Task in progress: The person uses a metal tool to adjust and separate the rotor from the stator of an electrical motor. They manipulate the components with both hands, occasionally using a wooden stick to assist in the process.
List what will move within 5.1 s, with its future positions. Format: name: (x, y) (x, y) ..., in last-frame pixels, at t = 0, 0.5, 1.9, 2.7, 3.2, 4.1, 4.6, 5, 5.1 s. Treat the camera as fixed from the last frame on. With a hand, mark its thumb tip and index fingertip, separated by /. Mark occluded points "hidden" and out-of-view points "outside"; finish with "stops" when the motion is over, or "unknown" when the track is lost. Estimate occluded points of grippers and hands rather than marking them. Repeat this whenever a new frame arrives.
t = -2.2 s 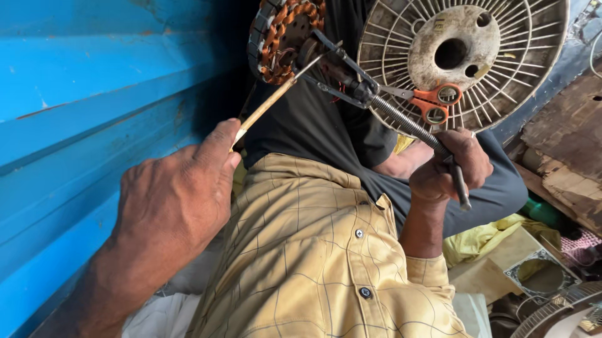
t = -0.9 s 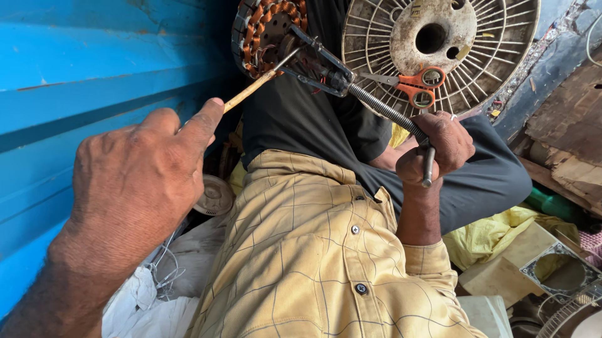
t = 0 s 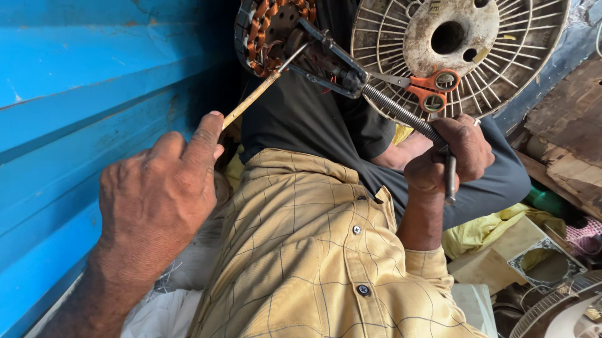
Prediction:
thin screwdriver with yellowish handle: (255, 95) (264, 97) (277, 87) (236, 102) (246, 105) (261, 94) (260, 93) (266, 92) (267, 93)
metal bearing puller with T-handle: (374, 96) (383, 92) (395, 95) (393, 87) (387, 88) (386, 90) (386, 91) (389, 91) (393, 94)
round motor stator with copper windings: (274, 33) (279, 26) (298, 22) (302, 18) (286, 13) (285, 15) (280, 16) (282, 20) (285, 20)
left hand: (214, 156)/(212, 120) (234, 156)/(225, 122) (263, 162)/(256, 110) (206, 161)/(204, 121) (200, 163)/(203, 126) (230, 152)/(236, 116) (218, 144)/(228, 116) (229, 149)/(236, 119) (231, 148)/(236, 115)
right hand: (449, 172)/(436, 120) (459, 171)/(444, 123) (480, 196)/(457, 139) (482, 178)/(454, 125) (466, 164)/(444, 118) (468, 176)/(445, 122) (473, 184)/(448, 122) (475, 178)/(451, 122) (476, 178)/(455, 123)

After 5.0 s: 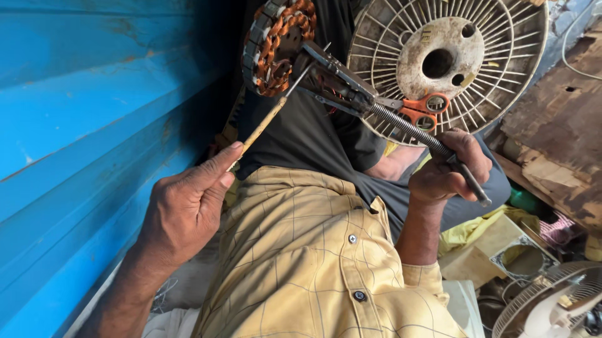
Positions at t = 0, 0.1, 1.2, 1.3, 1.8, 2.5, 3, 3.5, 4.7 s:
thin screwdriver with yellowish handle: (267, 119) (266, 119) outside outside outside hidden hidden hidden outside
metal bearing puller with T-handle: (383, 113) (386, 115) (362, 85) (360, 88) (361, 100) (482, 212) (541, 86) (492, 80) (518, 29)
round motor stator with copper windings: (278, 45) (281, 44) (275, 57) (271, 52) (272, 49) (429, 226) (481, 90) (449, 89) (439, 51)
left hand: (232, 175)/(238, 146) (234, 175)/(239, 144) (285, 50)/(277, 25) outside outside (342, 94)/(343, 47) (372, 108)/(379, 76) (382, 82)/(395, 47) outside
right hand: (466, 199)/(440, 141) (467, 197)/(444, 141) (430, 173)/(428, 119) (426, 180)/(424, 126) (436, 189)/(424, 134) (573, 306)/outside outside (535, 98)/outside (445, 178)/(449, 171)

